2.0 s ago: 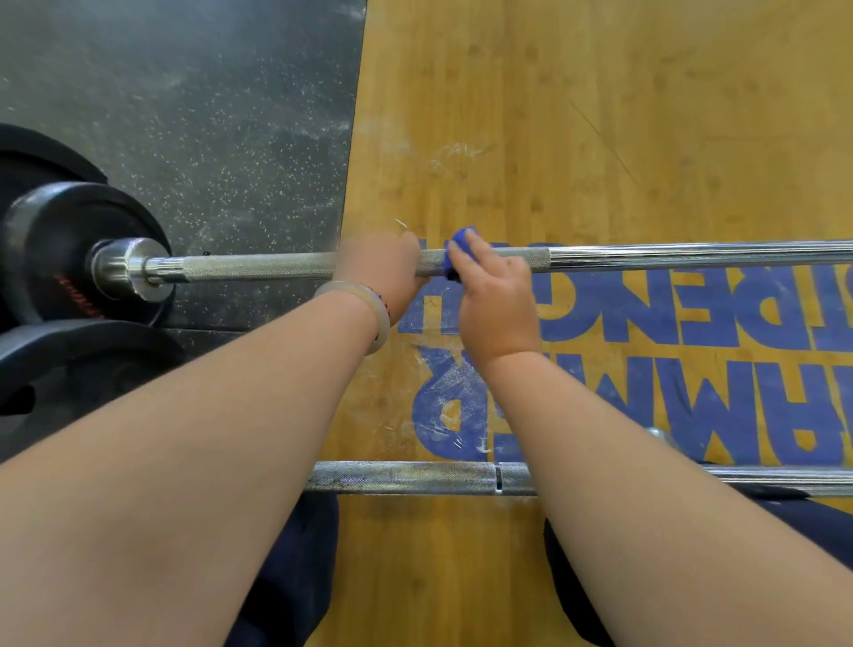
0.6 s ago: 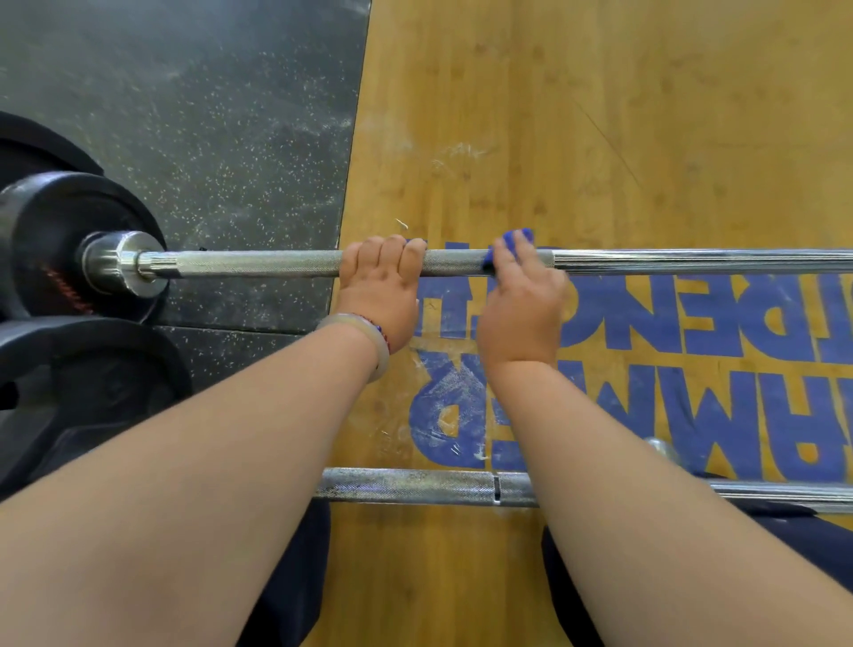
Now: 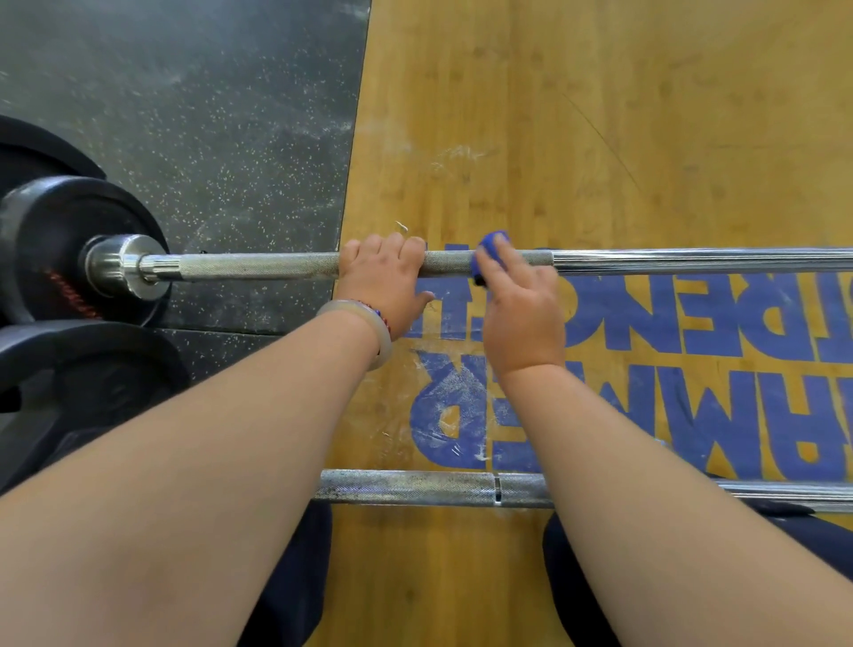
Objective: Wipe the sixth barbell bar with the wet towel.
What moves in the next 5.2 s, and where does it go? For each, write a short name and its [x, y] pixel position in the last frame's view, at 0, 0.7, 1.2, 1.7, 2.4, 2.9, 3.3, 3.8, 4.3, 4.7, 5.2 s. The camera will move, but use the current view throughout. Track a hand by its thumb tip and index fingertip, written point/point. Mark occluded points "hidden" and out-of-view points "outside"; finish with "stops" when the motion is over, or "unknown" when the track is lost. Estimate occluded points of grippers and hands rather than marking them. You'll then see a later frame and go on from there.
small blue towel: [489, 255] [461, 261] [496, 254] [524, 250] [504, 252] [538, 244] [522, 251] [488, 253] [472, 258] [491, 258] [523, 271]
left hand: [433, 281]/[417, 245] [439, 275]/[417, 250] [424, 260]/[411, 252] [412, 280]/[418, 243] [395, 287]/[423, 229] [389, 284]/[421, 234] [399, 270]/[413, 237] [390, 267]/[414, 243] stops
right hand: [504, 283]/[487, 251] [471, 297]/[453, 260] [510, 285]/[494, 249] [530, 280]/[523, 245] [518, 275]/[503, 241] [548, 264]/[551, 223] [529, 251]/[528, 234] [498, 261]/[486, 251] [484, 267]/[476, 262] [503, 266]/[494, 262] [529, 283]/[524, 272]

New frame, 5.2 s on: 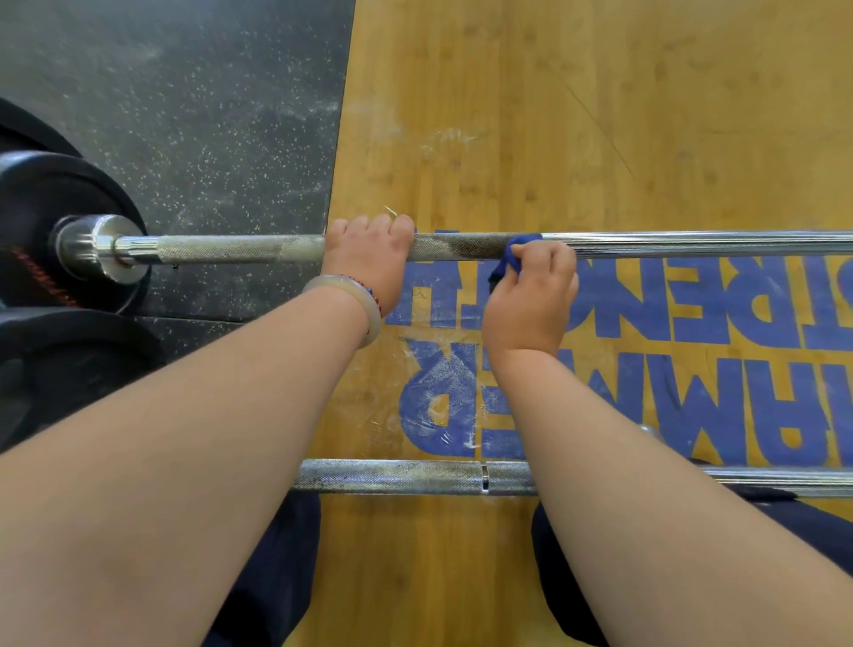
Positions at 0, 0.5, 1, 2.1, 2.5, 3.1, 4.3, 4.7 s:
small blue towel: [512, 257] [492, 265] [487, 268] [483, 265] [437, 258] [424, 243] [411, 245] [500, 232]
steel barbell with black plates: [421, 247] [422, 243] [421, 243] [420, 245] [409, 248] [405, 248] [398, 252] [408, 252]
left hand: [377, 254]/[401, 231] [391, 242]/[400, 234] [392, 243]/[396, 237] [404, 263]/[402, 227] [394, 253]/[371, 253] [393, 253]/[373, 252] [388, 252]/[367, 251] [363, 260]/[358, 241]
right hand: [518, 269]/[513, 258] [498, 270]/[502, 249] [504, 267]/[496, 253] [501, 273]/[490, 265] [455, 254]/[442, 243] [436, 247]/[426, 236] [422, 249]/[413, 234] [512, 239]/[504, 217]

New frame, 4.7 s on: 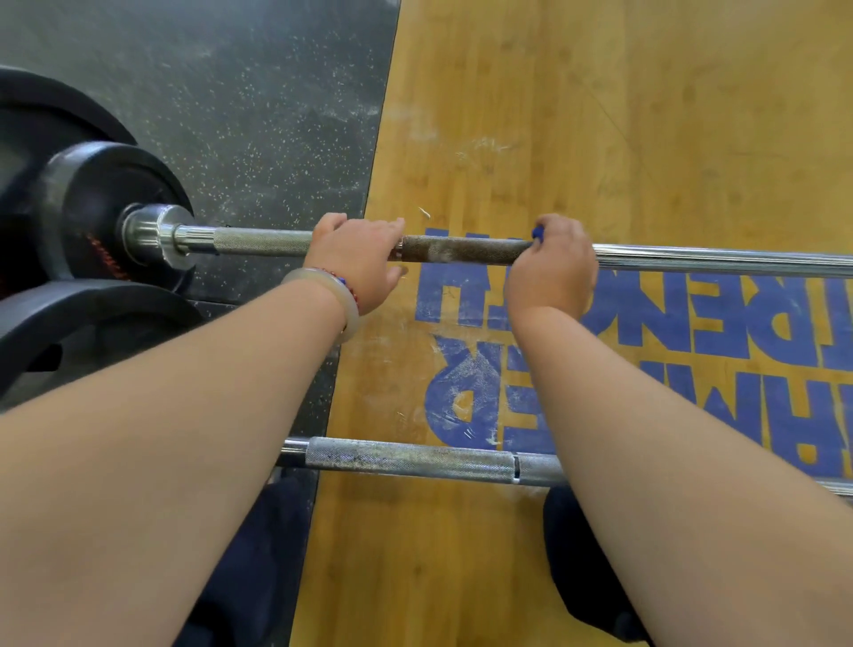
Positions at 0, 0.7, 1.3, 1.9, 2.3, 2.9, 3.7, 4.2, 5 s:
small blue towel: [538, 235] [440, 230] [459, 229] [471, 227] [477, 230] [444, 238] [422, 241] [437, 229] [465, 242]
steel barbell with black plates: [449, 249] [442, 250] [435, 249] [436, 248] [436, 247] [428, 246] [434, 243] stops
left hand: [406, 255]/[402, 237] [394, 256]/[390, 240] [398, 249]/[396, 238] [392, 253]/[392, 239] [387, 272]/[388, 234] [396, 248]/[390, 238] [375, 252]/[389, 219] [383, 246]/[385, 222] [378, 238]/[386, 223]
right hand: [551, 242]/[543, 221] [439, 256]/[431, 228] [473, 264]/[460, 228] [466, 267]/[464, 225] [472, 266]/[474, 219] [467, 263]/[447, 221] [441, 277]/[427, 223] [454, 274]/[441, 219] [480, 252]/[486, 204]

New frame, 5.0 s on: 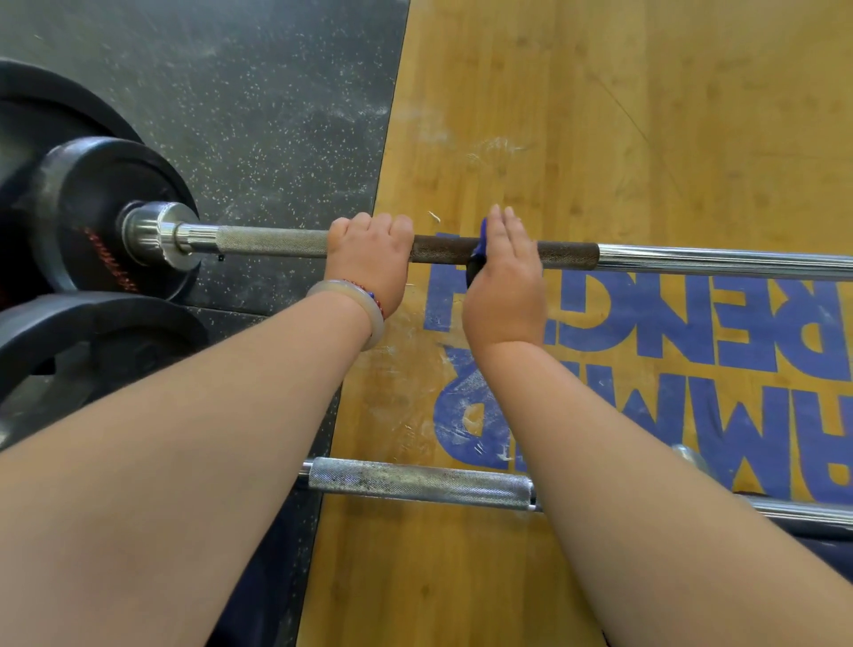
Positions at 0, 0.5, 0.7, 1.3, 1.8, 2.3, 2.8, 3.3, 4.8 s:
small blue towel: [478, 251] [458, 257] [420, 240] [492, 243] [509, 247] [482, 257] [476, 248] [506, 228] hidden
steel barbell with black plates: [450, 249] [447, 245] [447, 250] [447, 246] [448, 243] [447, 247] [447, 240] [447, 242] [448, 227]
left hand: [386, 246]/[395, 230] [396, 244]/[399, 231] [385, 265]/[382, 222] [375, 245]/[377, 226] [392, 236]/[378, 225] [401, 242]/[384, 227] [398, 240]/[379, 229] [394, 280]/[390, 221] [373, 224]/[393, 209]
right hand: [495, 262]/[501, 210] [474, 268]/[471, 217] [441, 278]/[421, 232] [502, 259]/[509, 207] [523, 271]/[529, 215] [495, 279]/[499, 216] [489, 270]/[484, 211] [503, 276]/[509, 212] [467, 228]/[460, 164]

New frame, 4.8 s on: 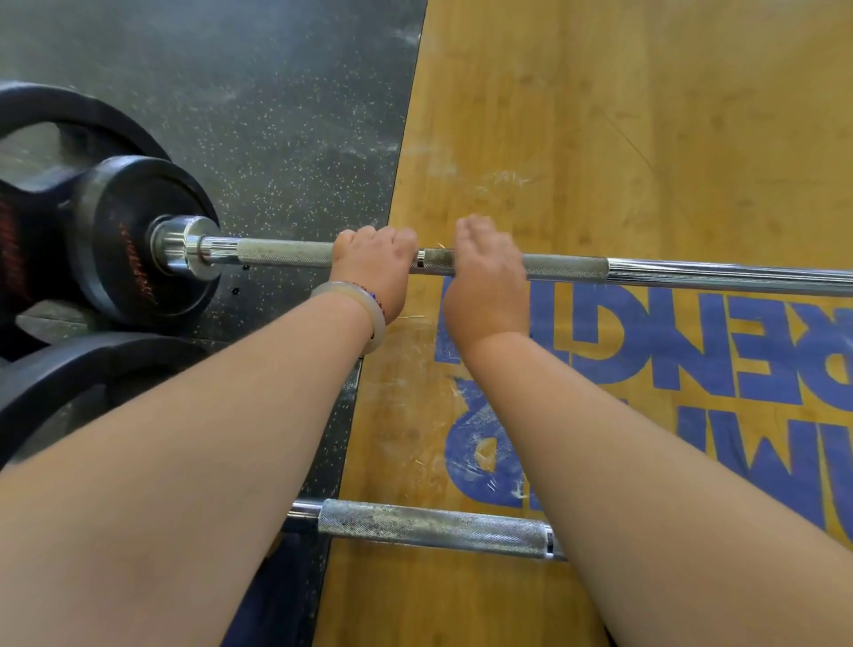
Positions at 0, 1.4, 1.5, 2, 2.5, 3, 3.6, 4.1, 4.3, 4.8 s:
small blue towel: hidden [477, 278] [478, 271] [455, 270] [425, 272] [458, 282] [443, 285] [443, 287] [432, 282] [440, 291]
steel barbell with black plates: [458, 263] [458, 268] [458, 269] [447, 274] [445, 282] stops
left hand: [384, 261]/[403, 246] [389, 269]/[400, 252] [415, 273]/[403, 254] [431, 274]/[414, 260] [426, 284]/[413, 272] [428, 286]/[413, 269] [435, 286]/[414, 278] stops
right hand: [477, 265]/[469, 204] [488, 280]/[490, 244] [489, 274]/[489, 246] [451, 270]/[451, 265] [438, 280]/[433, 278] [453, 272]/[452, 273] [441, 284]/[433, 279] [446, 275]/[440, 278] [437, 278]/[431, 283] [433, 272]/[424, 276]

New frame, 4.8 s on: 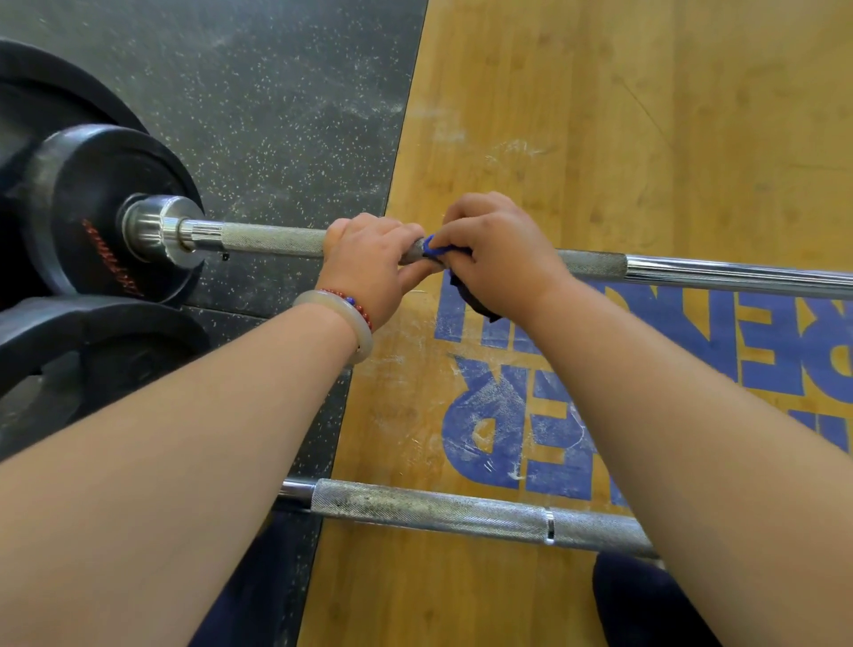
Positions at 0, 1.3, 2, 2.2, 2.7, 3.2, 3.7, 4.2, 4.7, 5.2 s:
small blue towel: [448, 263] [440, 248] [451, 251] [454, 262] [480, 269] [490, 264] [461, 244] [479, 259] [392, 240] [391, 243]
left hand: [441, 252]/[419, 245] [441, 249]/[418, 238] [438, 252]/[417, 241] [441, 254]/[419, 243] [439, 255]/[418, 240] [439, 255]/[418, 237] [382, 240]/[371, 202] [491, 262]/[467, 217] [406, 249]/[397, 224] [393, 241]/[391, 240]
right hand: [441, 242]/[431, 247] [454, 248]/[442, 256] [464, 250]/[453, 254] [465, 253]/[452, 255] [481, 241]/[468, 245] [496, 241]/[482, 245] [465, 204]/[462, 193] [502, 239]/[491, 216] [479, 247]/[481, 225] [442, 239]/[448, 226]

